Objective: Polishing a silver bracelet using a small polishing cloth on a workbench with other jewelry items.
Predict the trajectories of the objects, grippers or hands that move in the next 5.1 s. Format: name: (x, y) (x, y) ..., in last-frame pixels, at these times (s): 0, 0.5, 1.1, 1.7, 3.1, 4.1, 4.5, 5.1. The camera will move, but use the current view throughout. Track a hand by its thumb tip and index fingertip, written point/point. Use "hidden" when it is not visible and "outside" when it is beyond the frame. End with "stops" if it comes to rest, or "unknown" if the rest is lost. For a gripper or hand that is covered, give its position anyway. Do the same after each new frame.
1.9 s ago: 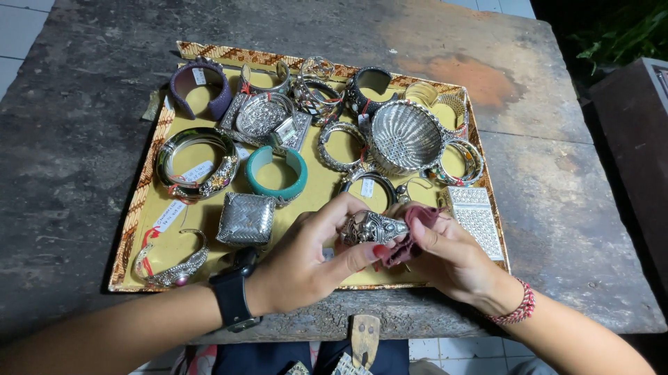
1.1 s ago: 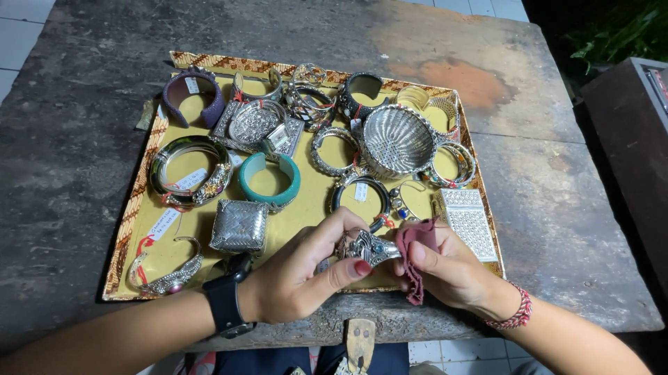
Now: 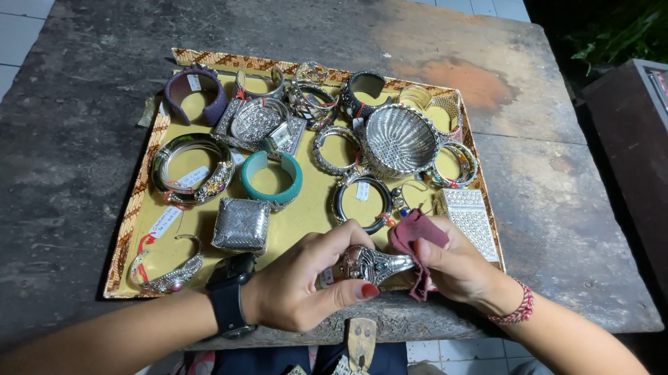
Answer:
maroon polishing cloth: (417, 246) (414, 246) (417, 250) (412, 236) (399, 246) (402, 236) (405, 234) (410, 231)
left hand: (371, 290)/(366, 265) (369, 277)/(362, 251) (376, 301)/(369, 262) (380, 298)/(373, 257) (374, 292)/(358, 282) (388, 301)/(373, 278) (387, 302)/(372, 281) (385, 278)/(377, 250)
right hand: (418, 251)/(406, 258) (411, 257)/(404, 269) (414, 258)/(402, 267) (406, 240)/(386, 254) (377, 271)/(384, 264) (398, 238)/(376, 234) (402, 228)/(375, 228) (400, 240)/(393, 237)

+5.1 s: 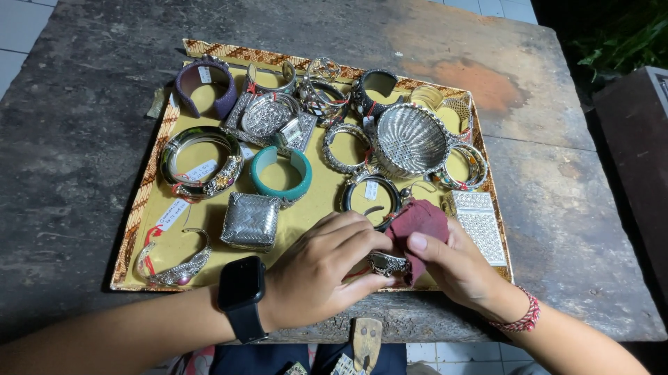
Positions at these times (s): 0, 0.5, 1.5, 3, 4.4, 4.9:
ornate silver bracelet: (388, 261) (390, 250) (385, 234) (385, 228) (384, 228) (384, 217)
maroon polishing cloth: (420, 231) (420, 221) (434, 235) (440, 224) (436, 215) (438, 215)
left hand: (394, 279)/(388, 250) (392, 278)/(384, 243) (379, 246)/(388, 247) (374, 232)/(381, 235) (378, 232)/(384, 234) (370, 221)/(374, 223)
right hand: (409, 241)/(402, 237) (424, 220)/(397, 210) (419, 236)/(403, 242) (418, 222)/(410, 242) (416, 221)/(413, 238) (420, 221)/(407, 205)

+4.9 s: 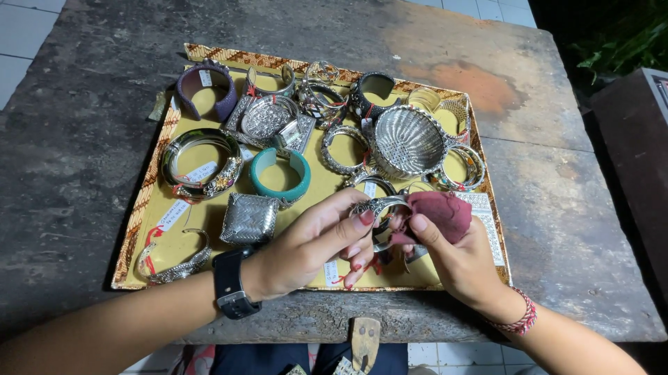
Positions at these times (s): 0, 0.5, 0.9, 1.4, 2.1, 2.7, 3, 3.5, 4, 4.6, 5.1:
ornate silver bracelet: (382, 219) (381, 245) (379, 217) (380, 236) (379, 240) (373, 255) (377, 238) (374, 245) (371, 239) (375, 251) (375, 253)
maroon polishing cloth: (436, 217) (427, 225) (434, 220) (423, 219) (421, 223) (411, 229) (422, 225) (416, 235) (423, 237) (425, 237) (415, 236)
left hand: (368, 223)/(373, 225) (384, 253)/(364, 259) (364, 219)/(373, 220) (380, 242)/(387, 247) (385, 248)/(383, 255) (386, 260)/(403, 249) (382, 244)/(377, 252) (379, 244)/(390, 254) (373, 248)/(377, 247) (375, 257)/(387, 259) (379, 262)/(419, 238)
right hand: (418, 223)/(406, 207) (412, 236)/(412, 241) (411, 224)/(402, 208) (410, 229)/(398, 226) (410, 239)/(400, 230) (402, 249)/(394, 220) (404, 237)/(400, 237) (400, 250)/(387, 236) (401, 249)/(400, 247) (409, 253)/(408, 260) (403, 254)/(417, 263)

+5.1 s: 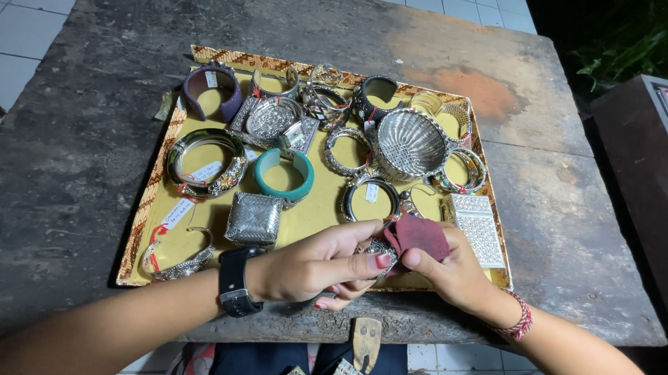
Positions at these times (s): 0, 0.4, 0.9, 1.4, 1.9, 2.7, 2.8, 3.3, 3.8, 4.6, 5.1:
ornate silver bracelet: (379, 254) (377, 234) (380, 255) (377, 235) (382, 258) (385, 233) (384, 236) (380, 256) (371, 251) (379, 261) (386, 265)
maroon polishing cloth: (417, 239) (428, 239) (430, 248) (430, 243) (430, 243) (431, 229) (431, 230) (431, 219) (419, 237) (403, 234) (409, 236)
left hand: (384, 263)/(422, 240) (364, 232)/(367, 241) (380, 257)/(386, 267) (369, 231)/(363, 244) (381, 264)/(401, 264) (376, 232)/(382, 247) (378, 238)/(380, 249) (398, 288)/(390, 260) (378, 259)/(351, 262) (388, 262)/(374, 259) (383, 259)/(378, 260)
right hand: (407, 255)/(419, 265) (407, 246)/(399, 257) (410, 260)/(405, 265) (400, 248)/(399, 272) (412, 256)/(415, 272) (415, 247)/(403, 236) (414, 247)/(401, 238) (416, 229)/(407, 226) (401, 243)/(403, 251) (398, 242)/(388, 207) (407, 245)/(390, 210)

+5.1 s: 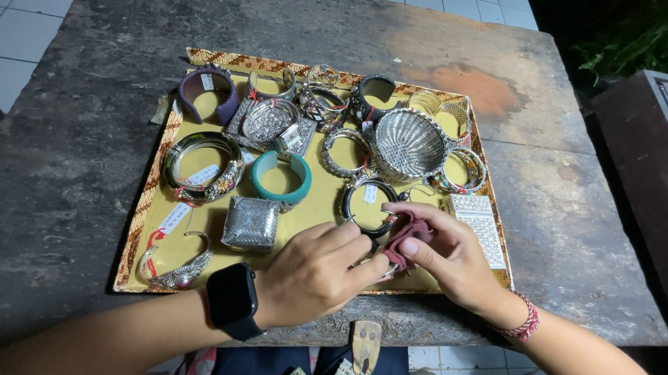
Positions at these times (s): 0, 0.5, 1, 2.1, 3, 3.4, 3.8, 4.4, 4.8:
ornate silver bracelet: (382, 266) (395, 267) (392, 264) (391, 264) (394, 271) (391, 272) (378, 271) (377, 255) (371, 236)
maroon polishing cloth: (406, 235) (414, 229) (414, 233) (418, 231) (421, 235) (419, 237) (414, 247) (415, 236) (407, 232)
left hand: (379, 260)/(374, 261) (383, 286)/(389, 271) (392, 289)/(392, 267) (394, 289)/(390, 267) (391, 298)/(394, 272) (390, 299)/(390, 271) (390, 295)/(384, 271) (385, 279)/(388, 244) (374, 251)/(379, 230)
right hand: (404, 245)/(387, 209) (412, 228)/(397, 217) (419, 239)/(400, 211) (420, 244)/(403, 204) (423, 243)/(400, 215) (422, 243)/(402, 217) (408, 269)/(400, 217) (406, 253)/(413, 220) (411, 227)/(391, 222)

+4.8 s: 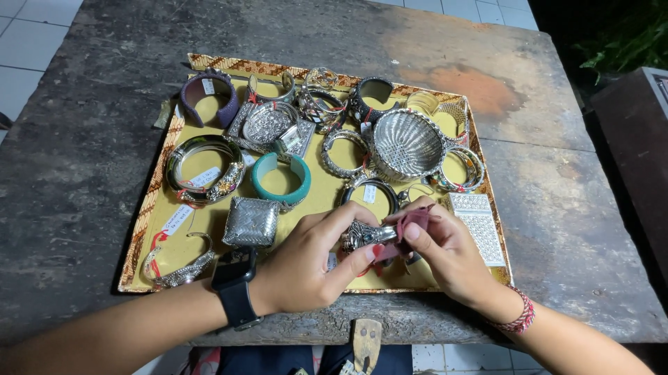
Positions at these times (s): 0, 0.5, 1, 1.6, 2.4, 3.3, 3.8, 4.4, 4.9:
left hand: (371, 250)/(376, 230) (370, 244)/(370, 221) (370, 242)/(367, 222) (368, 245)/(366, 225) (372, 246)/(372, 226) (369, 238)/(366, 220) (375, 251)/(370, 229) stops
right hand: (409, 227)/(389, 222) (404, 234)/(390, 225) (403, 237)/(397, 241) (395, 240)/(393, 243) (394, 239)/(389, 241) (395, 232)/(385, 235) (387, 243)/(382, 242) stops

